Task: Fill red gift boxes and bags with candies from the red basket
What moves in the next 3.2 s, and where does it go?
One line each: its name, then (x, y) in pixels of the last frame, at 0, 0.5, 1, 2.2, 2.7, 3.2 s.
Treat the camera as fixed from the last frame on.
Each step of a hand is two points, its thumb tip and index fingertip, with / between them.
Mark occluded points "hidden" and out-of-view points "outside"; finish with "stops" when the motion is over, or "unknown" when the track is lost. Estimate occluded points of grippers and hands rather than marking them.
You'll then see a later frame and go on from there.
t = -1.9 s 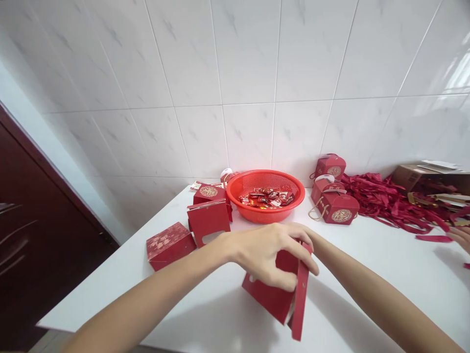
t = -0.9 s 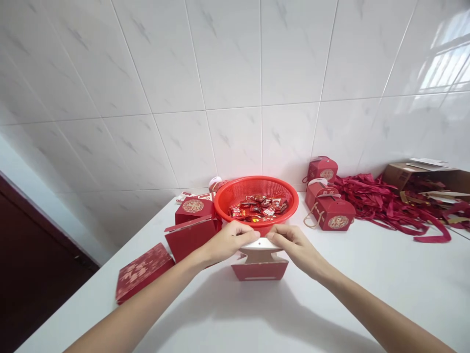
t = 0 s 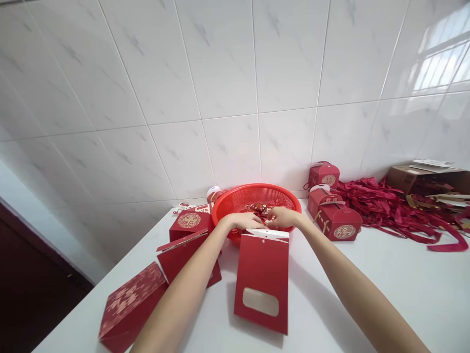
red gift bag with window: (262, 280) (262, 280) (262, 280) (304, 336) (259, 281) (259, 300)
red plastic basket: (256, 208) (261, 213) (273, 214) (267, 197) (268, 193) (269, 190)
left hand: (267, 234)/(264, 236) (268, 236)/(268, 240) (268, 289)/(258, 288) (265, 287)/(261, 288) (249, 235)/(244, 246) (249, 244)/(241, 252)
right hand: (268, 225)/(270, 226) (270, 230)/(274, 228) (265, 231)/(272, 234) (249, 239)/(259, 235) unknown

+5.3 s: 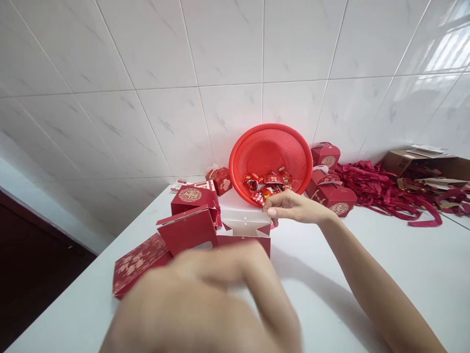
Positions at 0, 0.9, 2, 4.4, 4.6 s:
red gift bag with window: (246, 236) (248, 248) (259, 253) stops
handful of red and pink wrapped candies: hidden (266, 205) (285, 204) stops
right hand: (266, 213)/(271, 221) (265, 215)/(269, 211) (284, 206)/(283, 209) (287, 196)/(293, 207) (281, 200)/(285, 208)

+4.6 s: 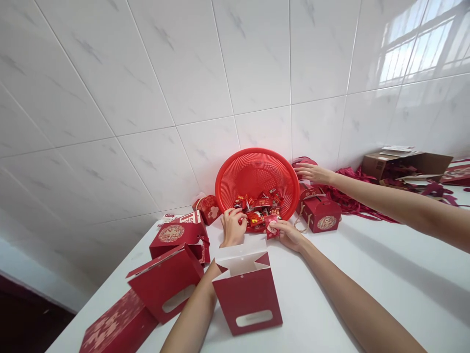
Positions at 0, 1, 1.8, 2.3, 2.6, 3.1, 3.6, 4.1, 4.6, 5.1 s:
white candy packet with red print: hidden (249, 198) (241, 210) stops
left hand: (244, 219)/(248, 219) (241, 199)/(245, 202) (261, 210)/(261, 203) (258, 206)/(259, 207) (254, 204)/(260, 199) (254, 226)/(265, 220) (246, 210)/(251, 208) (253, 203)/(249, 199) (257, 199)/(254, 205) (269, 227)/(270, 225)
right hand: (267, 224)/(274, 232) (270, 223)/(272, 229) (270, 223)/(273, 227) (270, 224)/(275, 228) (269, 224)/(270, 226) (268, 229)/(266, 227) (270, 234)/(266, 230) (268, 231)/(266, 228) (268, 230)/(265, 228) (269, 238)/(264, 232)

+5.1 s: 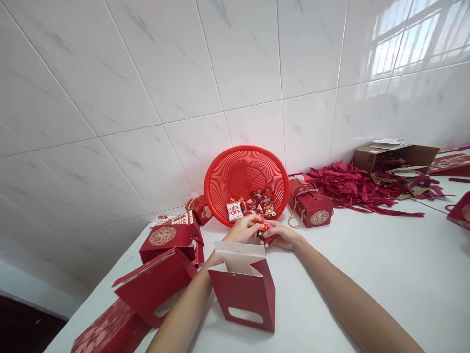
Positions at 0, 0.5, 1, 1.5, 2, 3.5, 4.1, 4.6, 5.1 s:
left hand: (262, 225)/(263, 223) (260, 208)/(265, 208) (259, 197)/(267, 190) (254, 213)/(260, 208) (241, 200)/(245, 196) (256, 217)/(263, 209) (255, 205)/(258, 208) (232, 205)/(233, 201) (236, 253)/(242, 243)

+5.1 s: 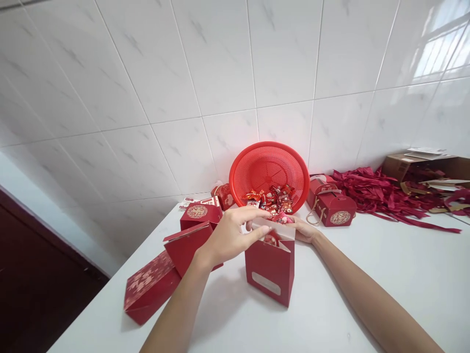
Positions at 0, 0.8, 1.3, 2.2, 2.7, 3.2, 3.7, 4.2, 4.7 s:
red gift bag with window: (270, 263) (274, 256) (275, 259) (275, 259) (275, 260) (275, 261) (277, 247) stops
handful of red and pink wrapped candies: (283, 220) (294, 195) (282, 206) (275, 214) (268, 226) hidden hidden hidden hidden
left hand: (269, 227)/(273, 221) (270, 244)/(273, 229) (273, 245)/(276, 226) (273, 243)/(275, 226) (275, 244)/(279, 230) (273, 242)/(278, 225) (267, 235)/(275, 214) (264, 233)/(267, 232) (265, 231)/(269, 236)
right hand: (281, 228)/(276, 222) (284, 202)/(292, 196) (271, 223)/(271, 214) (271, 215)/(281, 219) (271, 227)/(278, 234) (270, 234)/(266, 241) (284, 208)/(284, 208) (284, 213)/(291, 221) (284, 224)/(291, 226)

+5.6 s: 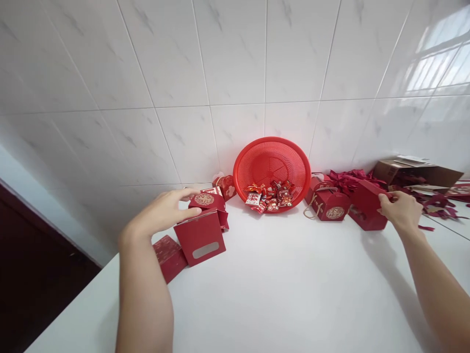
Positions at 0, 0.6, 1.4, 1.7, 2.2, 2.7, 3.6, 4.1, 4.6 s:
red gift bag with window: (201, 236) (243, 232) (268, 246) stops
white candy packet with red print: (253, 199) (253, 199) (253, 199) (254, 198) (255, 197) (253, 198) (267, 204) (261, 215) (261, 214)
left hand: (204, 209)/(204, 195) (247, 204)/(249, 208) (278, 212)/(279, 215) (260, 188)/(269, 198) (259, 201)/(262, 198) (254, 200)/(248, 203) (260, 210)/(256, 208) (255, 203)/(253, 211) (253, 201)/(256, 204)
right hand: (379, 194)/(378, 195) (282, 200)/(281, 201) (280, 189)/(281, 200) (281, 181)/(283, 190) (257, 219)/(264, 224) (257, 217)/(263, 224) (266, 203)/(264, 208) (262, 214)/(265, 218) (261, 212)/(258, 216)

